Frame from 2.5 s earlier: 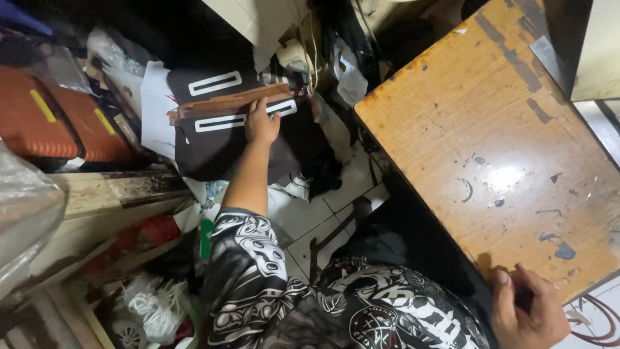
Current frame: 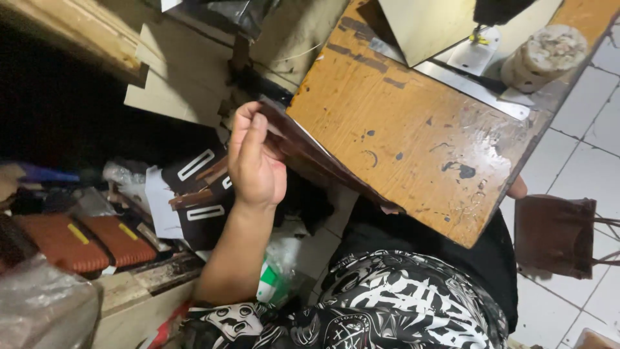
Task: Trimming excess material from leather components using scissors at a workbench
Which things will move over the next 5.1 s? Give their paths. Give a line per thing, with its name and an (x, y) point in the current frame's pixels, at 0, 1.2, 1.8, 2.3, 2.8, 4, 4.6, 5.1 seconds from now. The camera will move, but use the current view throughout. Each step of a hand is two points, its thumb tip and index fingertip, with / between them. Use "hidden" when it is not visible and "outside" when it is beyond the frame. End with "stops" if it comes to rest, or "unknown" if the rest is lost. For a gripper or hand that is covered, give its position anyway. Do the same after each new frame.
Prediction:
dark brown fabric panel with white slot frame: (315, 160) (370, 196) (394, 155) (391, 150) (383, 166) (369, 181) (380, 186) (374, 186)
large black scissors: hidden (487, 146) (515, 163) (512, 170) (516, 188) (417, 258) (409, 253) (410, 256)
left hand: (257, 118)/(260, 108) (284, 119)/(316, 103) (311, 112)/(332, 103) (310, 170)/(296, 162) (345, 207)/(345, 187) (365, 204)/(360, 182) (375, 204)/(372, 192) (376, 201)/(369, 196)
right hand: (591, 155)/(605, 143) (433, 171)/(455, 148) (467, 178)/(478, 167) (460, 183)/(468, 176) (461, 199)/(473, 189) (419, 288)/(412, 277) (404, 284)/(401, 270) (404, 286)/(398, 267)

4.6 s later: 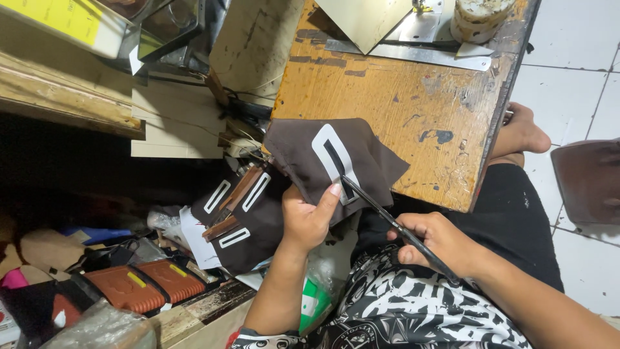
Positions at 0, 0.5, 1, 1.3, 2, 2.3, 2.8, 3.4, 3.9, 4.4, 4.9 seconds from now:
dark brown fabric panel with white slot frame: (334, 165) (328, 166) (328, 164) (329, 163) (329, 163) (329, 163) (335, 163) (337, 152) (341, 150) (346, 152) (347, 157)
large black scissors: (395, 225) (395, 227) (390, 222) (390, 222) (389, 220) (389, 218) (392, 222) (395, 212) stops
left hand: (339, 183)/(335, 173) (339, 180)/(332, 178) (336, 180)/(330, 182) (337, 177)/(331, 179) (338, 174)/(332, 176) (338, 175)/(333, 175) (341, 176)/(339, 175) (350, 167)/(347, 165) (354, 168)/(353, 162) (359, 171)/(355, 171) (357, 183)/(354, 161)
right hand: (392, 255)/(394, 244) (391, 257)/(390, 242) (386, 258)/(387, 237) (383, 256)/(389, 237) (388, 258)/(385, 234) (390, 261)/(388, 232) (392, 261)/(388, 235) (392, 254)/(391, 227) (390, 251)/(390, 220) (393, 253)/(394, 222) (404, 251)/(395, 229)

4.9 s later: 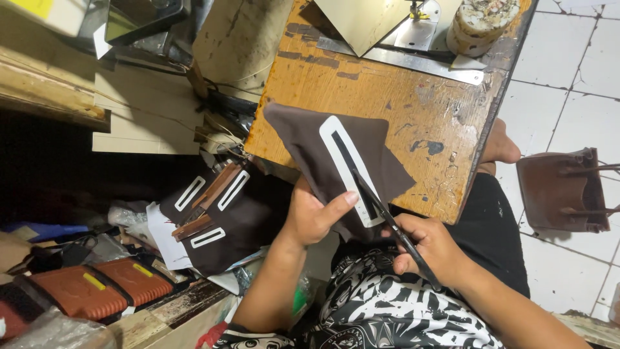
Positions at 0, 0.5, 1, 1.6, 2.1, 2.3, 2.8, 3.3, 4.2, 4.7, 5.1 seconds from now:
dark brown fabric panel with white slot frame: (344, 165) (334, 178) (339, 181) (340, 183) (341, 182) (344, 183) (351, 183) (355, 183) (344, 192) (350, 201) (342, 197)
large black scissors: (391, 222) (386, 232) (385, 226) (386, 223) (384, 221) (385, 221) (389, 221) (392, 222) (400, 238) (403, 241) (404, 236)
left hand: (353, 193)/(350, 170) (321, 170)/(311, 145) (332, 172)/(331, 154) (334, 174)/(336, 157) (337, 176)/(341, 162) (342, 178)/(346, 168) (351, 181)/(355, 169) (356, 184)/(363, 178) (325, 172)/(333, 160) (336, 185)/(344, 172) (323, 176)/(331, 164)
right hand: (399, 264)/(386, 239) (395, 272)/(381, 246) (399, 275)/(384, 247) (396, 273)/(387, 246) (391, 269)/(390, 248) (391, 269)/(390, 249) (395, 267)/(394, 246) (398, 265)/(396, 246) (415, 282)/(391, 249) (414, 281)/(397, 252) (419, 277)/(401, 243)

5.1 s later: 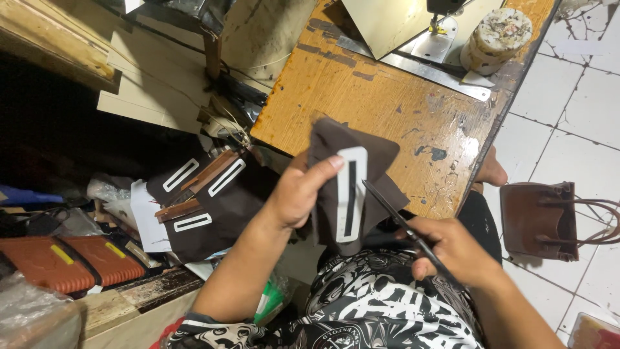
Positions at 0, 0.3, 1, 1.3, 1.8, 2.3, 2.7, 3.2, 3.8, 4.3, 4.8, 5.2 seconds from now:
dark brown fabric panel with white slot frame: (354, 184) (332, 177) (331, 172) (331, 172) (342, 181) (361, 190) (363, 192) (363, 190) (361, 188) (344, 163) (354, 167) (360, 168)
large black scissors: (407, 231) (444, 158) (438, 157) (438, 166) (456, 222) (414, 238) (414, 234) (411, 229) (403, 225) (393, 234) (386, 221) (387, 219)
left hand: (339, 161)/(348, 151) (309, 144)/(315, 129) (300, 137)/(311, 131) (298, 136)/(308, 127) (324, 146)/(333, 139) (352, 161)/(365, 158) (357, 165)/(367, 171) (359, 165)/(371, 170) (356, 164)/(365, 157) (314, 147)/(316, 134) (326, 169)/(313, 145) (333, 170)/(322, 144)
right hand: (420, 268)/(400, 239) (447, 184)/(468, 176) (457, 194)/(486, 182) (424, 205)/(454, 183) (448, 255)/(431, 224) (439, 277)/(398, 251) (431, 276)/(401, 245) (418, 277)/(401, 238) (397, 263)/(418, 247) (417, 281)/(378, 250) (404, 266)/(374, 244) (400, 265)/(375, 242)

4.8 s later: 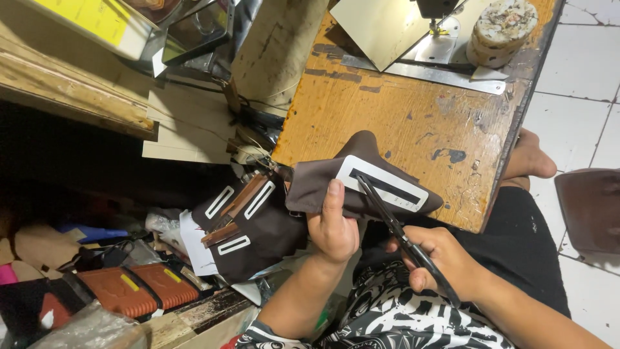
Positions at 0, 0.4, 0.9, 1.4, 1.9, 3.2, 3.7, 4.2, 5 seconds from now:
dark brown fabric panel with white slot frame: (362, 182) (367, 183) (367, 184) (368, 182) (351, 179) (399, 185) (403, 178) (409, 186) (409, 183)
large black scissors: (399, 233) (401, 230) (401, 229) (401, 229) (423, 233) (522, 131) (517, 124) (483, 136) (463, 150)
left hand: (335, 188)/(321, 166) (341, 189)/(328, 165) (342, 189)/(333, 167) (344, 190)/(334, 170) (317, 167)/(314, 149) (354, 159)/(345, 135) (371, 178)/(366, 149) (398, 178)/(393, 158) (402, 173)/(391, 155)
right hand: (417, 278)/(393, 257) (415, 277)/(394, 254) (416, 276)/(397, 254) (414, 276)/(403, 256) (428, 265)/(412, 247) (449, 187)/(464, 162) (456, 174)/(470, 156) (432, 182)/(449, 164) (439, 171)/(461, 164)

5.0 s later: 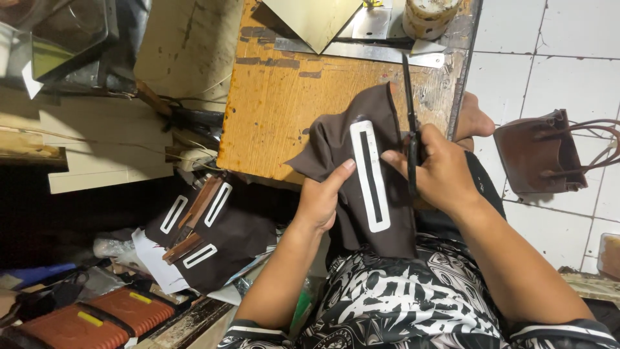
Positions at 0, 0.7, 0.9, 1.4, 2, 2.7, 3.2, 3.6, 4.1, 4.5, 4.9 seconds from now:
dark brown fabric panel with white slot frame: (363, 173) (340, 176) (335, 168) (331, 170) (327, 174) stops
large black scissors: (412, 131) (416, 204) (405, 220) (400, 227) (390, 225) (382, 225) stops
left hand: (355, 164)/(341, 145) (324, 162)/(320, 147) (323, 163)/(319, 146) (321, 167)/(316, 148) (317, 171)/(313, 153) (316, 177)/(299, 155) stops
right hand: (391, 156)/(411, 145) (412, 235)/(411, 229) (417, 256)/(403, 248) (406, 258)/(407, 254) (400, 251)/(396, 255) (387, 261)/(402, 257) (382, 259)/(404, 253) (383, 259)/(398, 255) (383, 263)/(390, 253) (382, 265)/(387, 252) (379, 265)/(390, 257)

